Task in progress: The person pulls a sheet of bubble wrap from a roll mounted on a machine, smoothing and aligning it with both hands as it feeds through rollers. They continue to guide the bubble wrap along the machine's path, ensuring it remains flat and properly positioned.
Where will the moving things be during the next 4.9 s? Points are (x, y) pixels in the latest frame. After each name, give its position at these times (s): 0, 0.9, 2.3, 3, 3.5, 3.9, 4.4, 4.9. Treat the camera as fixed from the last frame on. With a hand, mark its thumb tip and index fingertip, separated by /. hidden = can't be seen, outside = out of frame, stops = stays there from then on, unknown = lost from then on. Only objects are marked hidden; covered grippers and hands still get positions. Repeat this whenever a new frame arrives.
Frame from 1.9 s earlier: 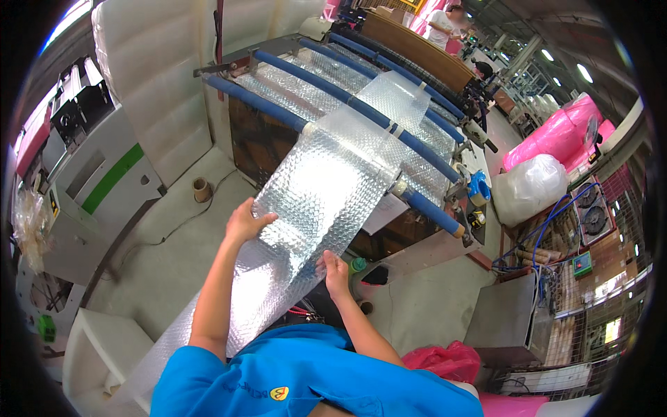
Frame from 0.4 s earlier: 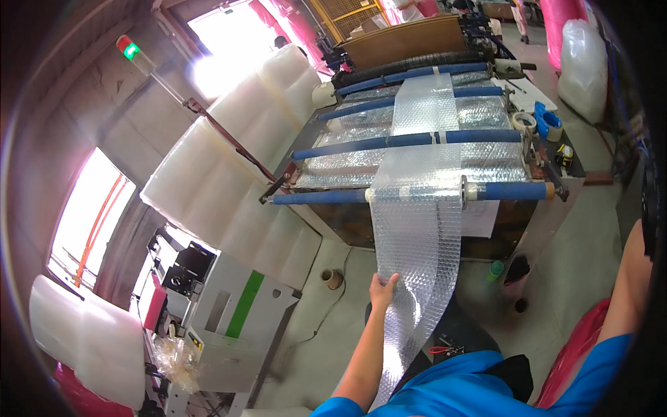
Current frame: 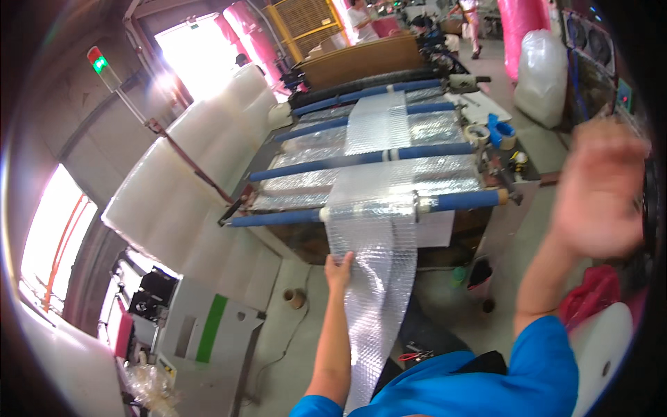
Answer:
clear bubble wrap sheet: (378, 255) (360, 283) (383, 262) (371, 248) (372, 275) (361, 283) (380, 263) (384, 262)
left hand: (352, 253)/(341, 259) (313, 297)/(315, 302) (345, 288)/(344, 289) (332, 245)/(330, 247) (347, 284)/(329, 288) (317, 278)/(316, 292) (345, 277)/(342, 285) (345, 278)/(344, 284)

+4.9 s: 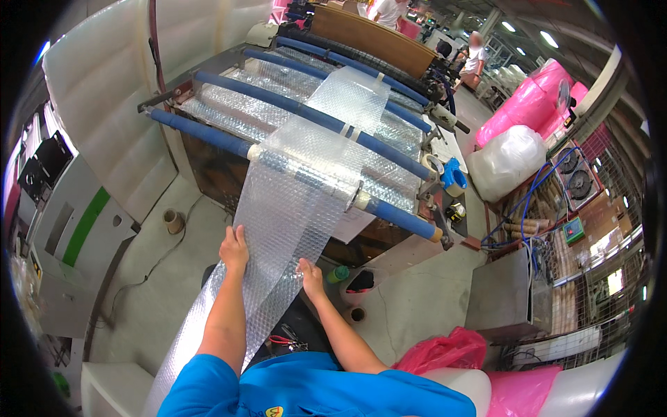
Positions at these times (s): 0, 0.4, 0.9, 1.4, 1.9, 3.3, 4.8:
clear bubble wrap sheet: (286, 229) (285, 231) (287, 222) (286, 223) (264, 246) (283, 232) (283, 221)
left hand: (240, 228)/(235, 233) (240, 227)/(235, 234) (247, 202)/(241, 210) (259, 197)/(240, 200) (205, 228)/(199, 234) (233, 236)/(228, 240) (241, 227)/(229, 225)
right hand: (302, 260)/(297, 269) (303, 259)/(298, 270) (315, 239)/(307, 250) (314, 223)/(308, 226) (294, 278)/(288, 294) outside (281, 311)/(292, 297)

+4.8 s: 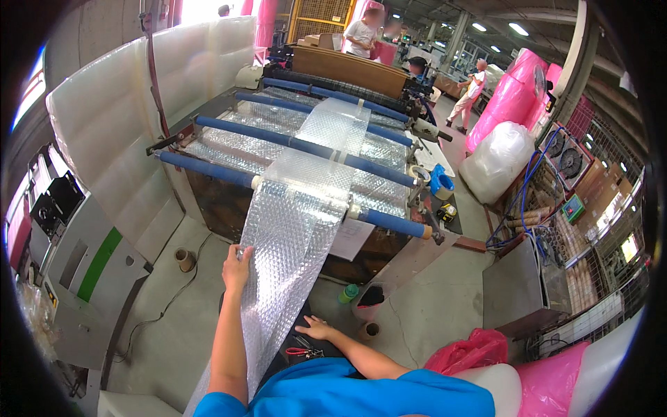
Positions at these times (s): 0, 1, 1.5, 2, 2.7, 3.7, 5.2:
clear bubble wrap sheet: (289, 242) (277, 257) (286, 248) (291, 242) (281, 265) (288, 252) (289, 249)
left hand: (251, 250)/(240, 250) (227, 237)/(227, 247) (237, 246)/(239, 250) (252, 211)/(250, 218) (246, 259)/(232, 258) (251, 255)/(243, 258) (262, 203)/(248, 207)
right hand: (296, 329)/(305, 316) (306, 286)/(297, 292) (306, 291)/(300, 299) (321, 248)/(313, 257) (301, 294)/(299, 300) (308, 282)/(304, 288) (322, 232)/(319, 236)

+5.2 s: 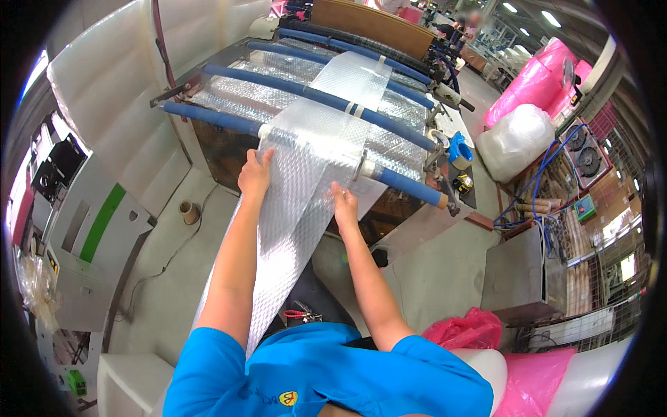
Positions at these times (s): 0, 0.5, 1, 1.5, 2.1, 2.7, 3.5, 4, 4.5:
clear bubble wrap sheet: (296, 203) (287, 219) (288, 217) (292, 219) (296, 211) (295, 205) (277, 220) (293, 215) (287, 243)
left hand: (270, 153)/(255, 157) (254, 221)/(232, 216) (253, 215)/(238, 218) (249, 211)/(243, 217) (254, 208)/(248, 213) (265, 168)/(258, 172) (234, 200)/(227, 208) (258, 205)/(249, 207) (266, 201)/(256, 202)
right hand: (333, 188)/(328, 192) (301, 256)/(302, 265) (307, 254)/(304, 260) (307, 255)/(307, 264) (312, 243)/(308, 252) (329, 208)/(323, 219) (306, 263)/(301, 277) (312, 245)/(311, 248) (324, 240)/(318, 241)

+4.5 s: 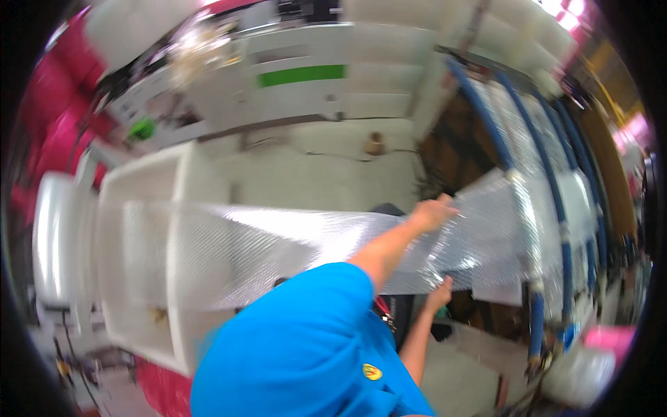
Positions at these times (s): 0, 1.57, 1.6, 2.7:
clear bubble wrap sheet: (427, 252) (466, 232) (465, 231) (464, 237)
left hand: (455, 212)/(445, 202) (452, 211)/(440, 197) (449, 213)/(437, 198) (443, 204)/(434, 201)
right hand: (447, 280)/(441, 275) (452, 264)/(442, 266) (446, 265)/(436, 269) (451, 272)/(438, 273)

